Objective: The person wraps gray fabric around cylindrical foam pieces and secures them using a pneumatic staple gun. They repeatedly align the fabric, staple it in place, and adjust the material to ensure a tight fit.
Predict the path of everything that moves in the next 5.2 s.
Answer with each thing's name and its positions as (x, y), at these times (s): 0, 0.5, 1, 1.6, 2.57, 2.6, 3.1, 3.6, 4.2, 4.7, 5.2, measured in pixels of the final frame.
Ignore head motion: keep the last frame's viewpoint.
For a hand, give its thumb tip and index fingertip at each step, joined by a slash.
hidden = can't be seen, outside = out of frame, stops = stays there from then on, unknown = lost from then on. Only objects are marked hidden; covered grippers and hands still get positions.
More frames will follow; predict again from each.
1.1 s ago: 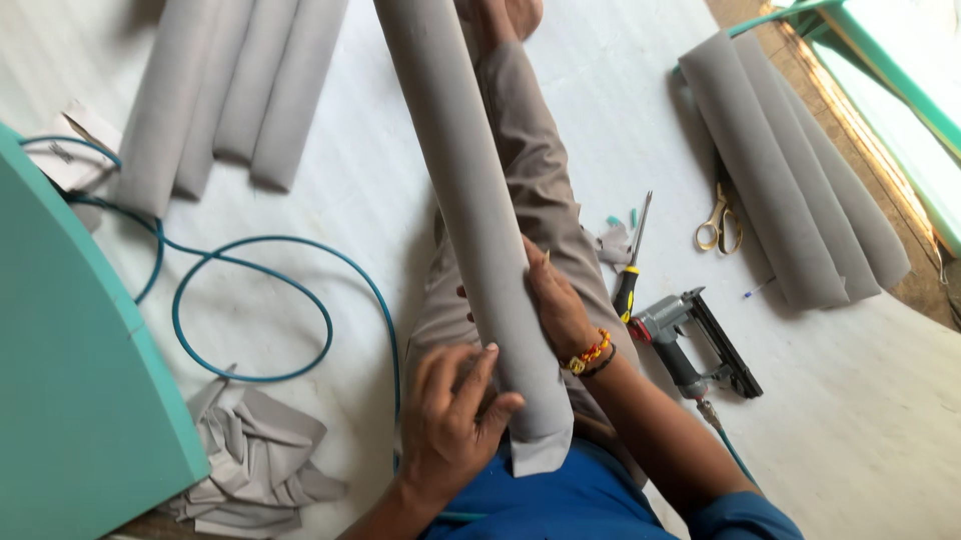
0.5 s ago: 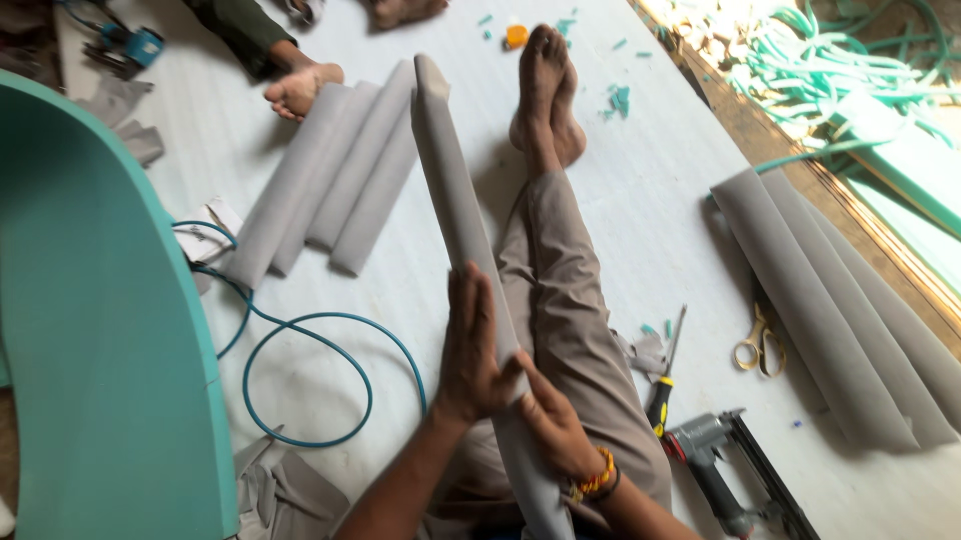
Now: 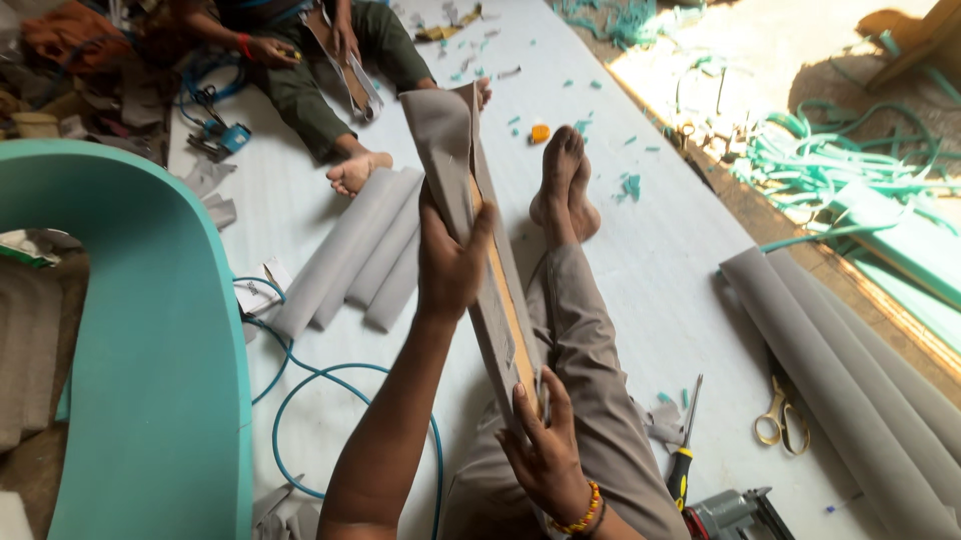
gray fabric-wrapped foam piece: (483, 262) (497, 273) (484, 313) (428, 313) (435, 284) (432, 284) (452, 300) (495, 298) (526, 318) (504, 361) (500, 352)
left hand: (492, 210)/(454, 177) (451, 197)/(477, 192) (465, 283)/(484, 273) (483, 320)/(413, 271) (463, 285)/(420, 268) (461, 288)/(406, 268) (494, 295)/(484, 275) (497, 295)/(469, 239) (543, 349)/(504, 257) (549, 270)/(554, 288) (465, 306)/(515, 282)
right hand: (500, 434)/(515, 384) (498, 401)/(516, 369) (540, 343)/(556, 315) (450, 273)/(443, 272) (460, 245)/(460, 211) (466, 241)/(466, 207) (418, 294)/(424, 263) (488, 257)/(512, 227) (546, 264)/(564, 263) (553, 287)/(569, 303) (521, 296)/(506, 310)

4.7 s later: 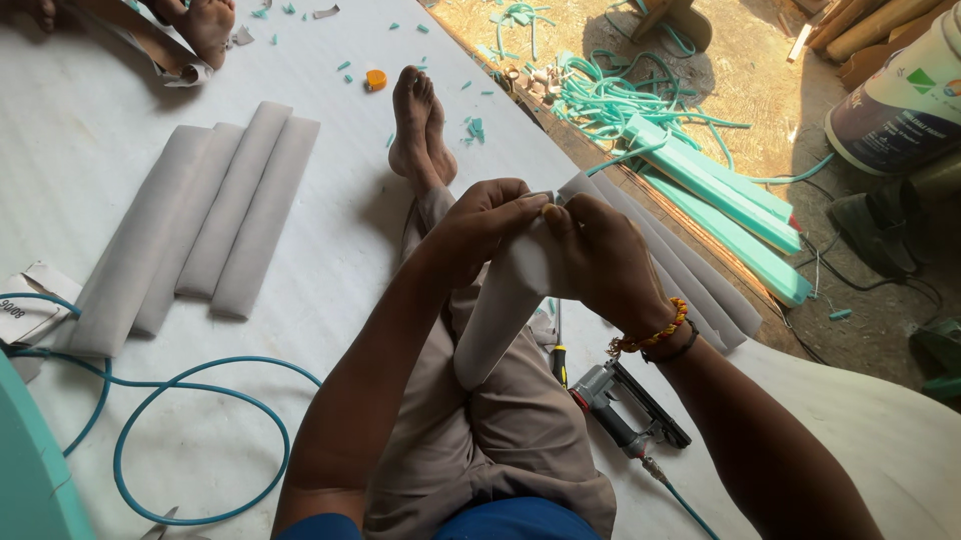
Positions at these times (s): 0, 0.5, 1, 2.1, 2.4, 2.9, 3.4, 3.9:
gray fabric-wrapped foam piece: (508, 300) (498, 295) (505, 299) (479, 273) (495, 307) (475, 321) (466, 331) (453, 332)
gray and black pneumatic staple gun: (625, 405) (625, 405) (625, 405) (625, 405) (625, 405) (650, 415) (881, 341) (813, 380)
left hand: (537, 199)/(542, 218) (459, 251)/(492, 225) (480, 278)/(497, 222) (493, 250)/(472, 229) (482, 280)/(462, 249) (471, 300)/(449, 262) (460, 310)/(434, 273) (442, 310)/(392, 267)
right hand: (549, 212)/(560, 228) (510, 232)/(492, 253) (512, 254)/(487, 266) (488, 243)/(479, 263) (592, 342)/(604, 347) (599, 448)/(621, 427) (601, 368)/(605, 331) (569, 369)/(566, 321)

